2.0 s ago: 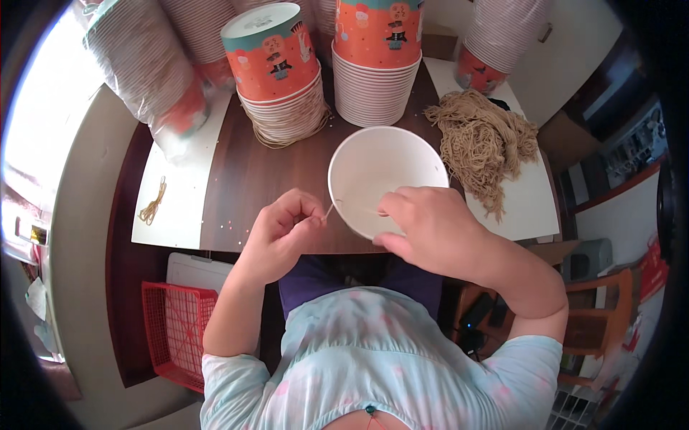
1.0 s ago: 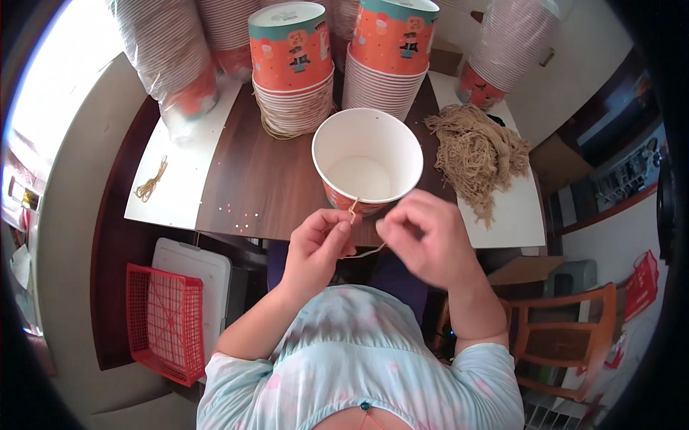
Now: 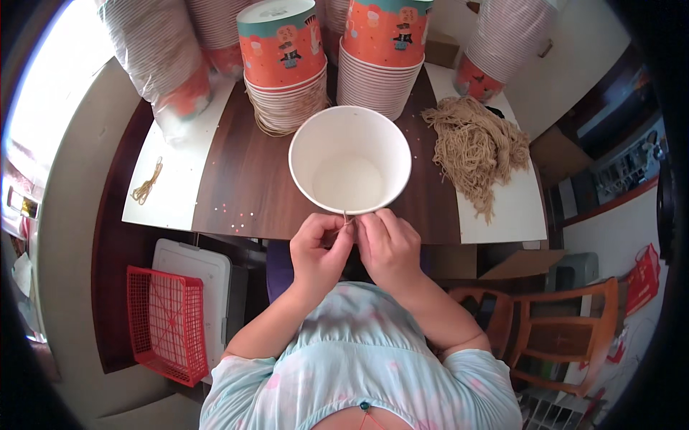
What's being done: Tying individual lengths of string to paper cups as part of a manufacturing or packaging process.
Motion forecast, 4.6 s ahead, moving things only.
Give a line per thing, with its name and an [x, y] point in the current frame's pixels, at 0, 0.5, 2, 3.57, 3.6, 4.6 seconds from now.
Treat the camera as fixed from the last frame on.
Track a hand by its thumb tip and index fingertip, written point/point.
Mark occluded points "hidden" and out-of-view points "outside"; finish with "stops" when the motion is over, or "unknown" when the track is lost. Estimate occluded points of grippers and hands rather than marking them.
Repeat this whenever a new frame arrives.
orange and teal paper cup: [350, 161] [323, 160] stops
length of tan twine: [347, 219] [330, 222] [333, 211] [325, 208] [325, 209] [331, 225]
left hand: [348, 223]/[346, 222] [326, 220]/[330, 224] [331, 226]/[327, 212] [314, 218]/[310, 217] [314, 219]/[310, 218] [326, 248]/[328, 249]
right hand: [364, 222]/[363, 213] [343, 216]/[328, 218] [347, 207]/[337, 207] [345, 219]/[347, 212] [344, 219]/[346, 211] [337, 231]/[331, 219]

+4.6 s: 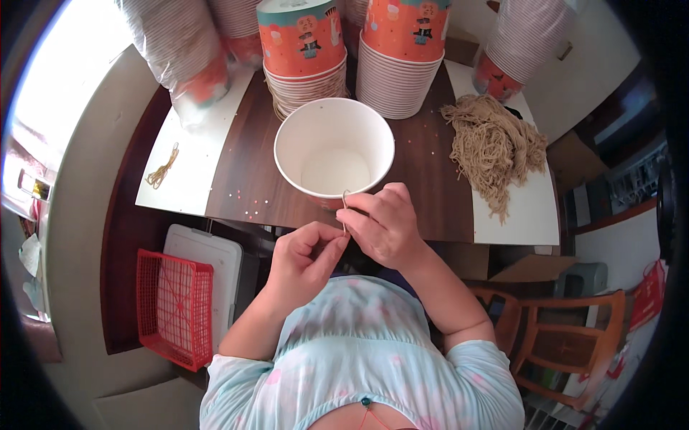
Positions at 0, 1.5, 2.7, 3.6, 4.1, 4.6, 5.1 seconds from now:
orange and teal paper cup: [334, 150] [334, 150] [373, 158] [384, 175] [392, 175] [376, 161] [379, 176]
length of tan twine: [344, 216] [355, 180] [386, 172] [389, 193] [340, 165] [321, 177] [330, 171]
left hand: [338, 239]/[340, 240] [343, 181]/[349, 199] [328, 137]/[321, 111] [325, 156]/[333, 153] [329, 166]/[334, 156] [295, 183]/[302, 187] [320, 192]/[329, 186]
right hand: [351, 223]/[345, 210] [374, 181]/[364, 133] [356, 133]/[357, 134] [346, 155]/[349, 159] [345, 161]/[346, 161] [379, 232]/[375, 183] [323, 178]/[329, 165]

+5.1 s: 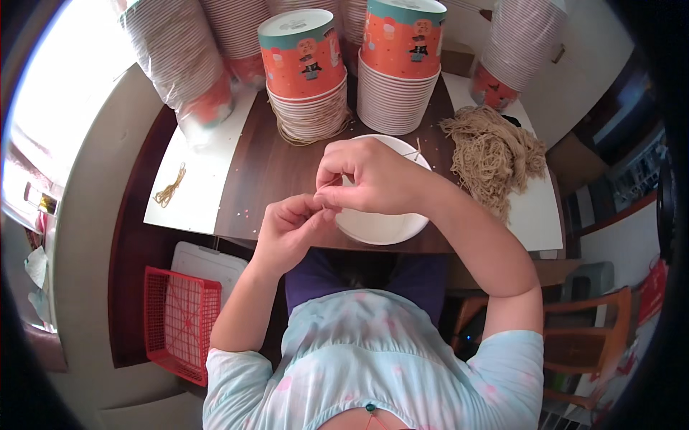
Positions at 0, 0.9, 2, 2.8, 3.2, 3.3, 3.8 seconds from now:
orange and teal paper cup: [381, 193] [362, 204] [325, 174] [311, 176] stops
length of tan twine: [334, 190] [358, 222] [322, 191] [306, 195] stops
left hand: [325, 210]/[333, 204] [317, 246]/[316, 244] [334, 235]/[330, 232] [328, 234]/[322, 233] [333, 239]/[327, 235] [331, 238]/[325, 234] [328, 237]/[321, 234]
right hand: [327, 197]/[332, 185] [345, 275]/[345, 269] [351, 225]/[338, 224] [348, 225]/[334, 226] stops

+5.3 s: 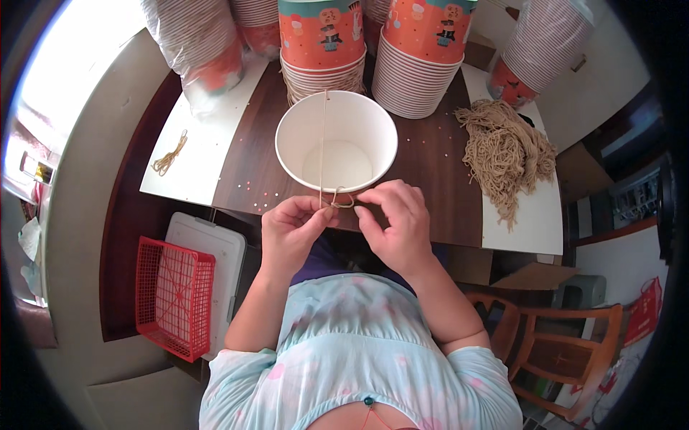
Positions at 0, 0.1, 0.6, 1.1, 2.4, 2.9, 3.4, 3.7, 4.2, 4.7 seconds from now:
orange and teal paper cup: [336, 145] [336, 145] [336, 145] [330, 150] outside [322, 15] [323, 21] stops
length of tan twine: [322, 167] [324, 167] [320, 171] [314, 165] [305, 42] [325, 64] hidden hidden hidden hidden
orange and teal paper cup: [428, 24] [428, 24] [428, 24] [428, 24] [428, 24] [428, 24] [425, 16] outside [389, 124] [377, 162]
left hand: [325, 209]/[327, 206] [326, 209]/[327, 206] [321, 208]/[320, 206] [302, 207]/[309, 211] outside [314, 29]/[275, 18] [366, 70]/[344, 31] [434, 69]/[398, 22] [334, 128]/[346, 102] [322, 149]/[310, 122]
right hand: [362, 206]/[366, 197] [351, 212]/[350, 203] [363, 209]/[362, 206] [341, 221]/[346, 215] outside [330, 22]/[362, 10] outside unknown

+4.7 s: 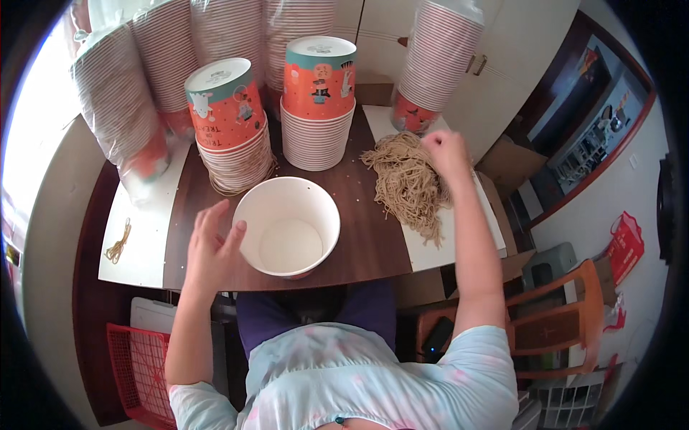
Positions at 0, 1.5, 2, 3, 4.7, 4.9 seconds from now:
orange and teal paper cup: [286, 227] [286, 227] [286, 227] [315, 233] [324, 242] [323, 241]
length of tan twine: [425, 145] [316, 234] [309, 248] [293, 225] [281, 232] [281, 230]
left hand: [240, 225]/[227, 202] [306, 238]/[311, 253] [291, 234]/[301, 250] [270, 231]/[271, 218] [264, 235]/[270, 230] [264, 233]/[271, 228]
right hand: [423, 138]/[425, 140] [327, 234]/[308, 184] [308, 239]/[308, 233] [298, 222]/[301, 224] [285, 229]/[291, 234] [285, 228]/[291, 232]

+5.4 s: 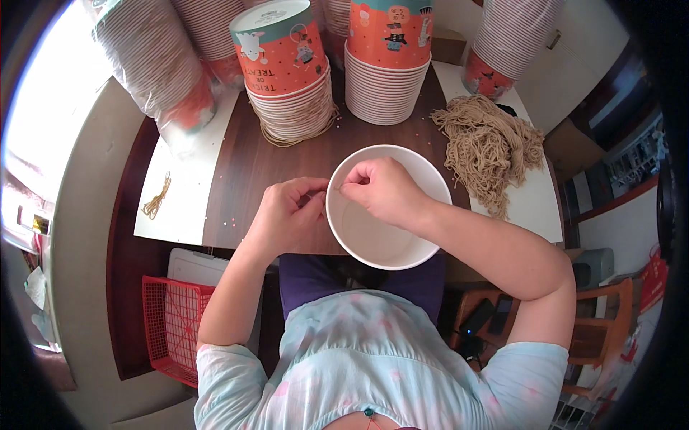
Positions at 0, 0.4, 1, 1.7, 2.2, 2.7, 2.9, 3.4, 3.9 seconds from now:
orange and teal paper cup: [389, 206] [393, 209] [359, 170] [359, 179] [359, 179] [310, 172] [298, 172] [299, 173] [286, 176]
length of tan twine: [338, 190] [334, 196] [325, 198] [335, 228] [330, 247] [325, 232] [310, 235] [314, 236] [315, 228]
left hand: [322, 192]/[331, 186] [326, 200]/[330, 194] [306, 219]/[313, 218] [329, 242]/[329, 227] [333, 250]/[327, 230] [321, 234]/[307, 232] [313, 233]/[296, 232] [309, 234]/[295, 226] [312, 239]/[308, 233]
right hand: [344, 188]/[350, 193] [341, 196]/[346, 199] [371, 222]/[375, 205] [344, 268]/[341, 266] [343, 239]/[341, 235] [338, 230]/[338, 221] [324, 228]/[318, 222] [319, 223]/[307, 228] [319, 224]/[310, 225]

